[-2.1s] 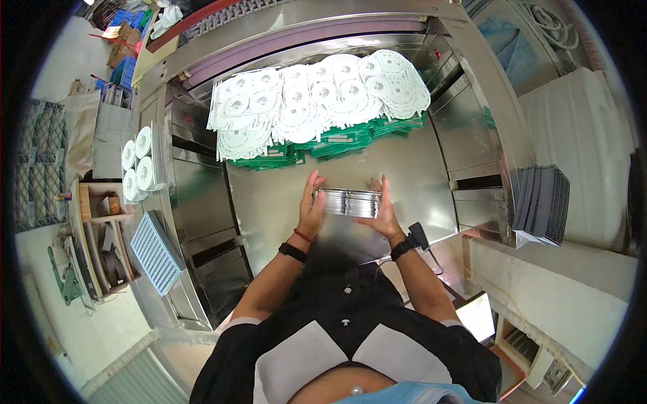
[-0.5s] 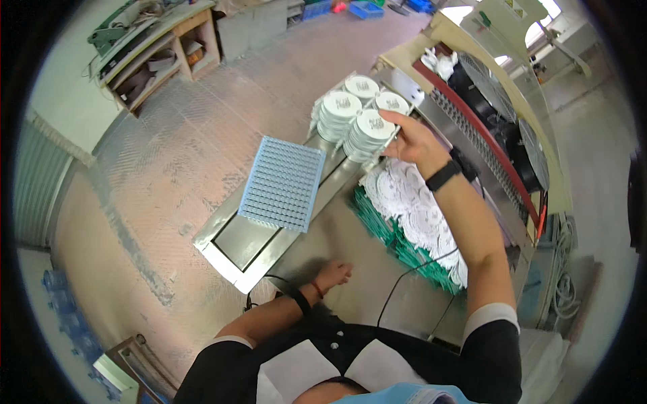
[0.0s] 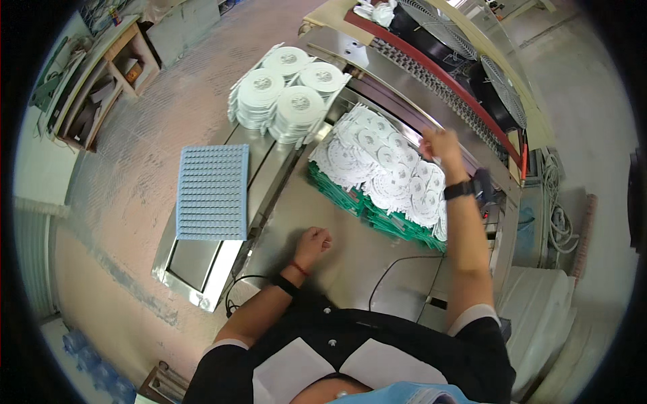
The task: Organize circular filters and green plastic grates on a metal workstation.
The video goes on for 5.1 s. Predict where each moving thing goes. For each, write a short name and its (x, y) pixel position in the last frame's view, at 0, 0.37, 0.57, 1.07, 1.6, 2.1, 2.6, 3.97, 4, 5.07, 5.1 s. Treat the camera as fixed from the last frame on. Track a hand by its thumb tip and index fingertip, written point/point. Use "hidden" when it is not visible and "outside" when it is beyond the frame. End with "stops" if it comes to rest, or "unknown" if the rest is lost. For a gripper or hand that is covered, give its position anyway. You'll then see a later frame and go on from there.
single white four-disc panel: (396, 170) (396, 170) (377, 168) (367, 172) (361, 210) (361, 215) (359, 215) (338, 151) (340, 151) (312, 207) (313, 212)
stack of white four-disc panels: (359, 136) (359, 136) (359, 136) (359, 136) (359, 136) (359, 136) (359, 136) (358, 149) (360, 149) (334, 209) (334, 214)
left hand: (325, 233)/(327, 238) (344, 227)/(345, 232) (354, 208)/(355, 211) (364, 185)/(368, 187) (375, 208)/(380, 204) (375, 212)/(380, 208) (373, 208)/(379, 209) (362, 126)/(336, 129) (364, 127)/(335, 129) (325, 219)/(318, 200) (326, 223)/(319, 204)
right hand: (417, 127)/(418, 139) (392, 156)/(393, 164) (391, 167)/(391, 175) (393, 188)/(395, 196) (400, 212)/(393, 211) (401, 218)/(394, 217) (402, 216)/(395, 215) (371, 158)/(377, 162) (373, 158)/(378, 162) (396, 202)/(391, 194) (391, 209)/(385, 200)

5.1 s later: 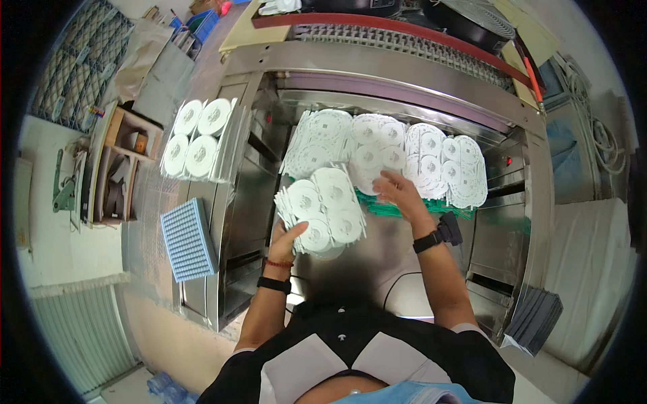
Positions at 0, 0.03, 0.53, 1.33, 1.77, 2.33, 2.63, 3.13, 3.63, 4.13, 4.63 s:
stack of white four-disc panels: (321, 212) (323, 217) (353, 244) (360, 255) stops
single white two-disc panel: hidden hidden hidden (357, 237) (379, 189) (301, 146) stops
left hand: (307, 227)/(302, 209) (309, 231)/(304, 212) (343, 260)/(337, 230) (337, 246)/(344, 238) (336, 245)/(347, 242) (338, 245)/(348, 248) stops
right hand: (383, 185)/(381, 176) (379, 195)/(376, 184) (365, 264)/(372, 233) (379, 262)/(389, 229) (402, 190)/(400, 187) (436, 173)/(444, 167) (472, 177)/(490, 178) (485, 182)/(484, 184) (482, 179)/(487, 183) (485, 179)/(489, 183) (489, 177)/(492, 180)

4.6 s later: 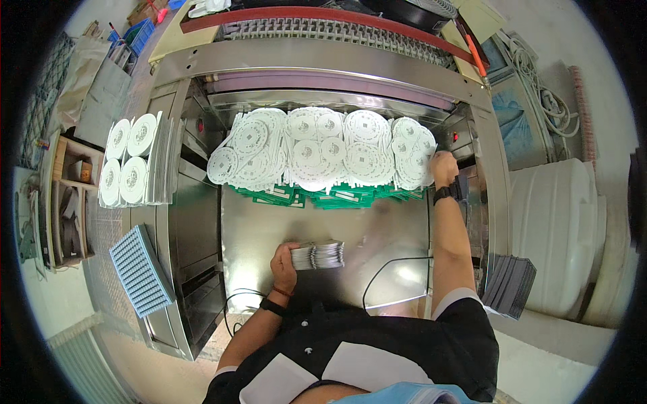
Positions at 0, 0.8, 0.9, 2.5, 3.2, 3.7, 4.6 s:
stack of white four-disc panels: (317, 256) (319, 257) (319, 257) (321, 257) (318, 258) (321, 250) (123, 160)
small bunch of white four-disc panels: (412, 149) (422, 148) (422, 148) (328, 205) hidden hidden hidden
right hand: (436, 156)/(439, 158) (451, 151)/(447, 155) (451, 150)/(446, 154) (359, 200)/(354, 197) (330, 283)/(338, 236) (327, 270)/(328, 246) (157, 132)/(159, 127)

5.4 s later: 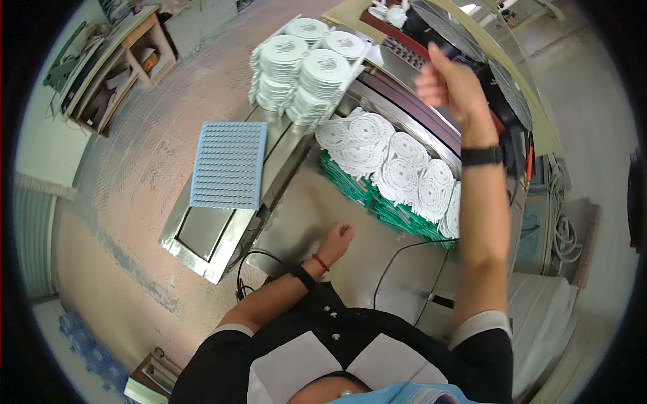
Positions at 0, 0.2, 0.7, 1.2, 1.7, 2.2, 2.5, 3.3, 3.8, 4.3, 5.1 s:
single white two-disc panel: (350, 132) (350, 132) (341, 129) (364, 141) stops
stack of white two-disc panels: (455, 210) (455, 210) (455, 210) (450, 207) (445, 208) (448, 209) (448, 207) (438, 264) (411, 270) (410, 286) (423, 283)
left hand: (354, 231)/(352, 234) (373, 198)/(366, 187) (355, 146)/(343, 110) (376, 150)/(350, 125) (367, 147)/(348, 122) (369, 145)/(351, 121) (369, 145)/(351, 121) (418, 213)/(426, 188) (412, 268)/(412, 246) (418, 288)/(420, 272) (415, 240)/(409, 246)
right hand: (433, 52)/(424, 78) (460, 172)/(450, 180) (454, 236)/(459, 242) (444, 210)/(460, 222) (446, 209)/(458, 222) (442, 213)/(457, 224) (447, 213)/(456, 224) (430, 285)/(442, 283) (404, 290)/(411, 290) (392, 290)/(407, 286) (412, 296)/(424, 299)

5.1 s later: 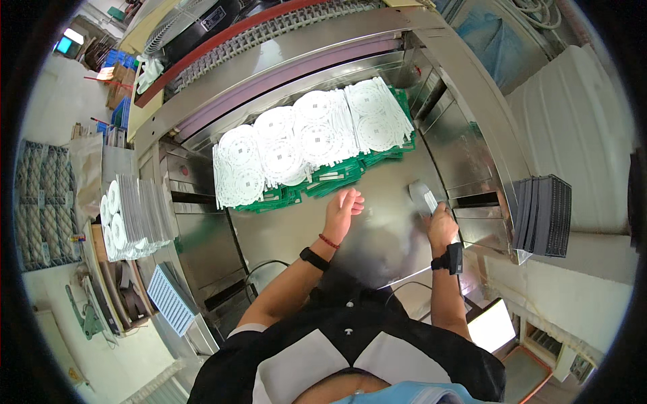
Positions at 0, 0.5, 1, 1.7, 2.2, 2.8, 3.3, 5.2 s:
stack of white two-disc panels: (425, 201) (431, 215) stops
stack of white two-disc panels: (317, 127) (317, 127) (313, 128) (315, 127) (342, 126) (369, 214) (363, 234) (428, 214)
left hand: (351, 193)/(360, 198) (297, 165)/(295, 163) (287, 164)/(270, 148) unknown
right hand: (427, 221)/(442, 213) (425, 209)/(450, 198) (311, 131)/(343, 115) (321, 120)/(344, 116) (353, 129)/(372, 119) (377, 232)/(385, 218) (361, 247)/(373, 227) (256, 172)/(286, 147)

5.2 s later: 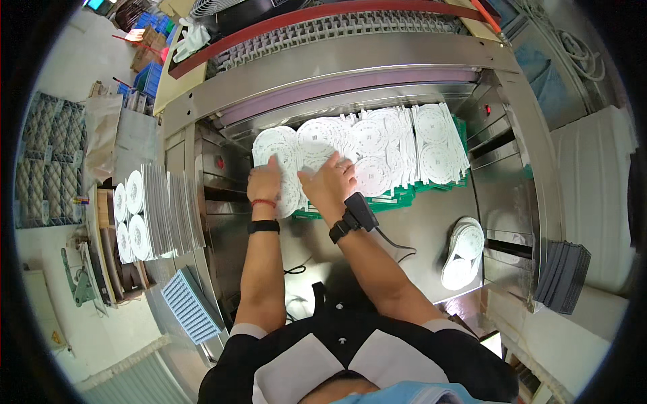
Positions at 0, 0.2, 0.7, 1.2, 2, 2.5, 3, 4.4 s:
single white two-disc panel: (277, 170) (273, 172) (278, 171) (287, 195) hidden hidden hidden hidden
stack of white two-disc panels: (323, 154) (318, 156) (323, 156) (364, 161) (364, 259) (359, 251) (367, 250) (369, 267)
stack of white two-disc panels: (278, 172) (274, 174) (279, 172) (286, 196) (358, 247) (361, 236) (369, 236) (368, 249)
left hand: (277, 161)/(256, 175) (267, 162)/(255, 179) (271, 165)/(261, 173) (275, 196)/(274, 195) (324, 255)/(348, 248) (334, 238)/(332, 228) (359, 241)/(361, 227) (373, 277)/(358, 243)
right hand: (304, 178)/(342, 157) (302, 174)/(343, 160) (330, 150)/(339, 153) (378, 158)/(375, 155) (369, 263)/(369, 238) (377, 269)/(375, 236) (381, 268)/(385, 238) (373, 276)/(388, 240)

